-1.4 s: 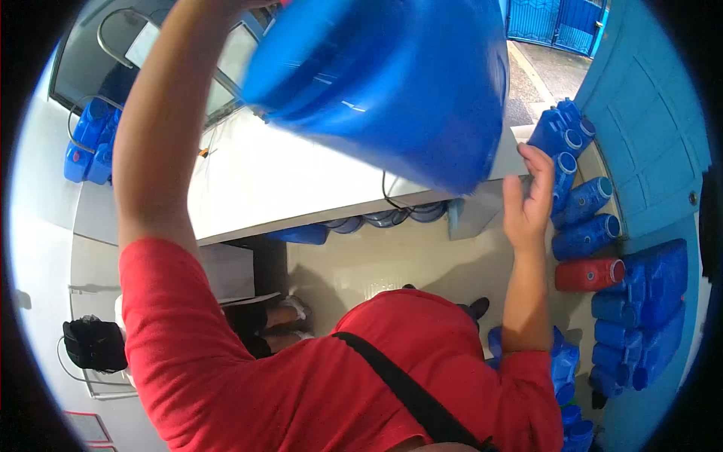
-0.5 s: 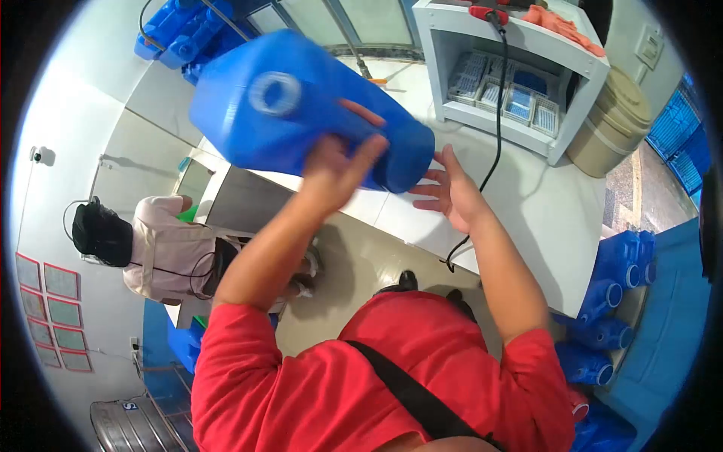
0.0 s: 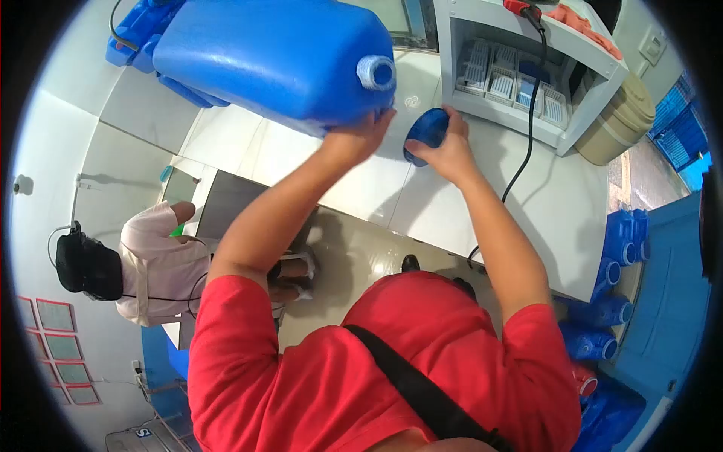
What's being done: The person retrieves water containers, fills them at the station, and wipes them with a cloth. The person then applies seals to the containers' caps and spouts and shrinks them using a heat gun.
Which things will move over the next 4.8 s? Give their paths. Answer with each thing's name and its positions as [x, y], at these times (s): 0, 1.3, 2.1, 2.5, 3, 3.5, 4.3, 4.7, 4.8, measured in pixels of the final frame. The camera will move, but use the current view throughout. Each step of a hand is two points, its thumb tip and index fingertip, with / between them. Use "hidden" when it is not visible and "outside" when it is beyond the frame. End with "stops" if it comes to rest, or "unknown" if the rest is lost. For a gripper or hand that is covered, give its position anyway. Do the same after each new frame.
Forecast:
blue water container: [277, 59] [313, 82] [313, 82] [313, 82] [313, 82] [313, 82] hidden hidden hidden
round blue cap: [426, 136] [410, 106] [409, 133] [412, 164] [412, 164] [412, 164] hidden hidden hidden
left hand: [391, 116]/[386, 99] [195, 42]/[220, 32] [324, 136]/[299, 129] [425, 190]/[421, 160] [413, 208]/[400, 173] [430, 198]/[429, 178] [527, 327]/[532, 325] [528, 415]/[531, 416] [523, 434]/[525, 436]
right hand: [408, 145]/[447, 107] [405, 98]/[409, 94] [409, 152]/[411, 126] [493, 50]/[506, 23] outside [517, 283]/[515, 260] [430, 393]/[426, 393] [404, 415]/[397, 411] [409, 419]/[404, 417]

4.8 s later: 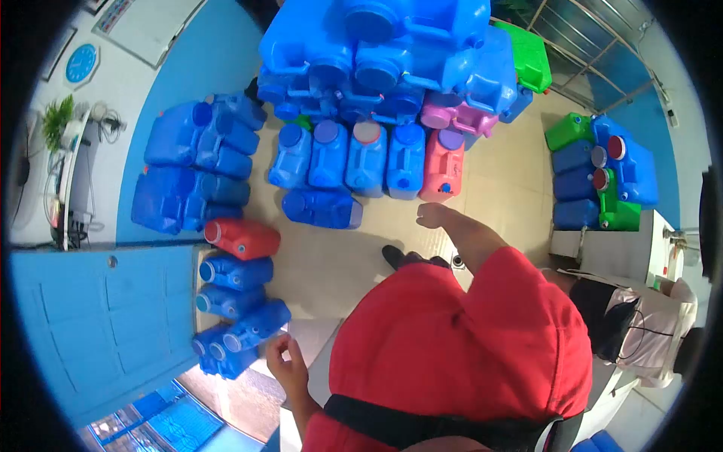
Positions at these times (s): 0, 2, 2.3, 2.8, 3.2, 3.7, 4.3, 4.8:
blue water container: [418, 19] hidden [470, 210] [398, 211] [399, 218] stops
blue water container: [489, 71] [489, 71] [489, 71] [489, 71] [489, 71] [492, 66] [517, 71] [540, 193]
blue water container: [412, 63] [412, 63] [412, 63] [412, 63] [412, 63] [412, 63] [416, 29] [465, 38]

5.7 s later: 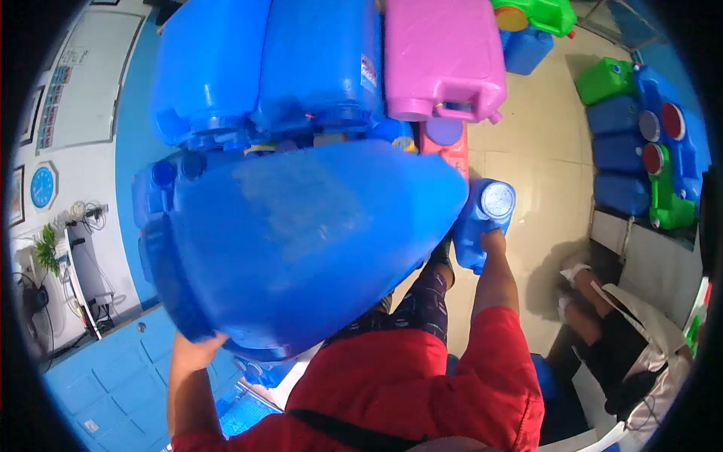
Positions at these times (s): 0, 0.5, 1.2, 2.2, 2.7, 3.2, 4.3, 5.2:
blue water container: [483, 224] [481, 231] [481, 231] [481, 231] [481, 231] [506, 216] [440, 31] [501, 79]
blue water container: [305, 243] [304, 267] [353, 270] [491, 102] [443, 72] [447, 110] stops
pink water container marked M: [444, 59] [434, 63] [599, 214] [512, 286] [516, 264] [499, 274] stops
large pink cap: [410, 108] [411, 108] [657, 167] [541, 281] [534, 266] hidden [531, 270] [531, 270]
left hand: [226, 328]/[214, 300] [253, 335]/[251, 316] [286, 323]/[288, 296] [467, 157]/[467, 148] [448, 109]/[450, 108] [384, 251]/[377, 239] [319, 340]/[315, 333] [388, 142]/[387, 142]
right hand: [483, 236]/[497, 230] [445, 116]/[447, 102] [654, 217]/[662, 217] [518, 294]/[520, 299] [516, 273]/[531, 278] [531, 223]/[529, 235] [470, 96]/[462, 75] [519, 278]/[541, 284]

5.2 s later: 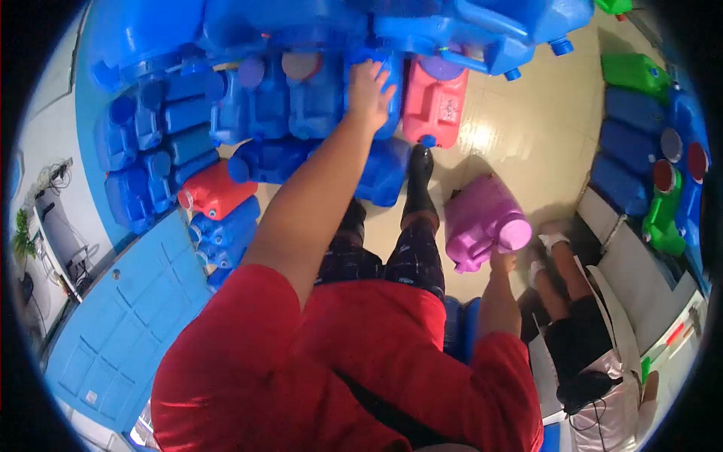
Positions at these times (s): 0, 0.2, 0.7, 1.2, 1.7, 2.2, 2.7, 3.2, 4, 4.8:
blue water container: [382, 172] [382, 172] [350, 172] [346, 182] outside outside [288, 19] [288, 19] hidden hidden
pink water container marked M: [486, 223] [484, 218] [485, 221] [485, 221] [485, 221] [485, 221] [484, 224] [476, 231] [221, 378] [242, 428]
large pink cap: [514, 234] [515, 233] [510, 235] [510, 235] [510, 235] [510, 235] [513, 233] [489, 192] [244, 431] [187, 406]
left hand: [368, 67]/[369, 66] [351, 155]/[334, 152] [301, 239]/[297, 228] [265, 270]/[263, 262] [253, 277]/[252, 266] [256, 292]/[256, 282] [248, 265]/[249, 256] [251, 305]/[247, 293] [225, 420]/[219, 407] [191, 420]/[187, 428]
right hand: [499, 238]/[520, 249] [473, 225]/[488, 221] [353, 198]/[352, 182] [340, 209]/[347, 195] [339, 310]/[358, 248] [200, 52]/[229, 36] [477, 241]/[494, 257] [490, 235]/[510, 229] [201, 412]/[199, 411] [182, 393]/[194, 381]

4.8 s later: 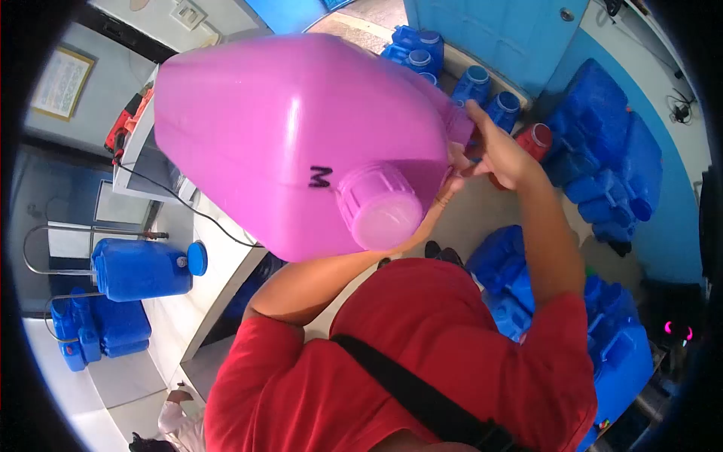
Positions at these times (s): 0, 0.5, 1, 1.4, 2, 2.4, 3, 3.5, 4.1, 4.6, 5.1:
pink water container marked M: [305, 145] [293, 119] [289, 17] [357, 16] [275, 61] [230, 110] [239, 125] [281, 91] [231, 105] [226, 115] [226, 115]
large pink cap: [459, 127] [438, 95] [528, 126] [511, 101] [397, 43] [209, 27] [192, 48] [227, 17] [184, 45] stops
blue-printed plastic seal: hidden hidden hidden hidden hidden hidden hidden hidden hidden [186, 148] [164, 207]
left hand: [458, 181]/[455, 149] [445, 130]/[451, 106] [418, 57]/[421, 51] [457, 54]/[454, 44] outside [139, 98]/[144, 88] [204, 211]/[169, 193] [165, 202]/[156, 191] [194, 154]/[193, 151] [187, 147]/[184, 147] [164, 203]/[157, 201]
right hand: [469, 106]/[450, 119] [425, 108]/[434, 77] [506, 129]/[535, 106] [490, 112]/[531, 72] [396, 29]/outside [299, 132]/[311, 92] [317, 142]/[322, 135] [317, 140]/[324, 121] [276, 182]/[286, 152] [264, 210]/[282, 180] [180, 231]/[177, 218]

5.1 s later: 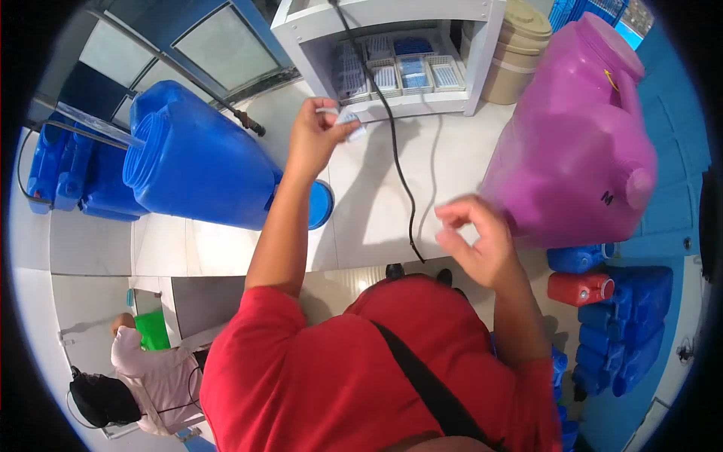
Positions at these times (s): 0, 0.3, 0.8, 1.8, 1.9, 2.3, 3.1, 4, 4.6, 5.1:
pink water container marked M: [571, 147] [571, 147] [571, 147] [571, 147] [571, 147] [571, 147] [571, 147] [591, 198] [599, 210] [599, 210]
large pink cap: [611, 46] [611, 46] [611, 46] hidden hidden hidden hidden [669, 128] [663, 105] [663, 105]
blue-printed plastic seal: [349, 124] [367, 167] [386, 161] [511, 260] [509, 259] [532, 272] [574, 288] [645, 275] [642, 237] [639, 222]
left hand: [357, 121]/[338, 105] [370, 171]/[354, 149] [373, 166]/[374, 156] [463, 228]/[468, 205] [498, 273]/[506, 254] [526, 281]/[523, 276] [566, 284]/[567, 277] [602, 260]/[660, 191] [550, 98]/outside outside
right hand: [438, 238]/[442, 212] [378, 169]/[380, 163] [400, 156]/[403, 153] [523, 261]/[521, 257] [520, 262]/[521, 256] [546, 288]/[545, 284] [580, 306]/[582, 292] [638, 288]/[634, 283] [632, 245]/[656, 238] [627, 230]/[658, 214]

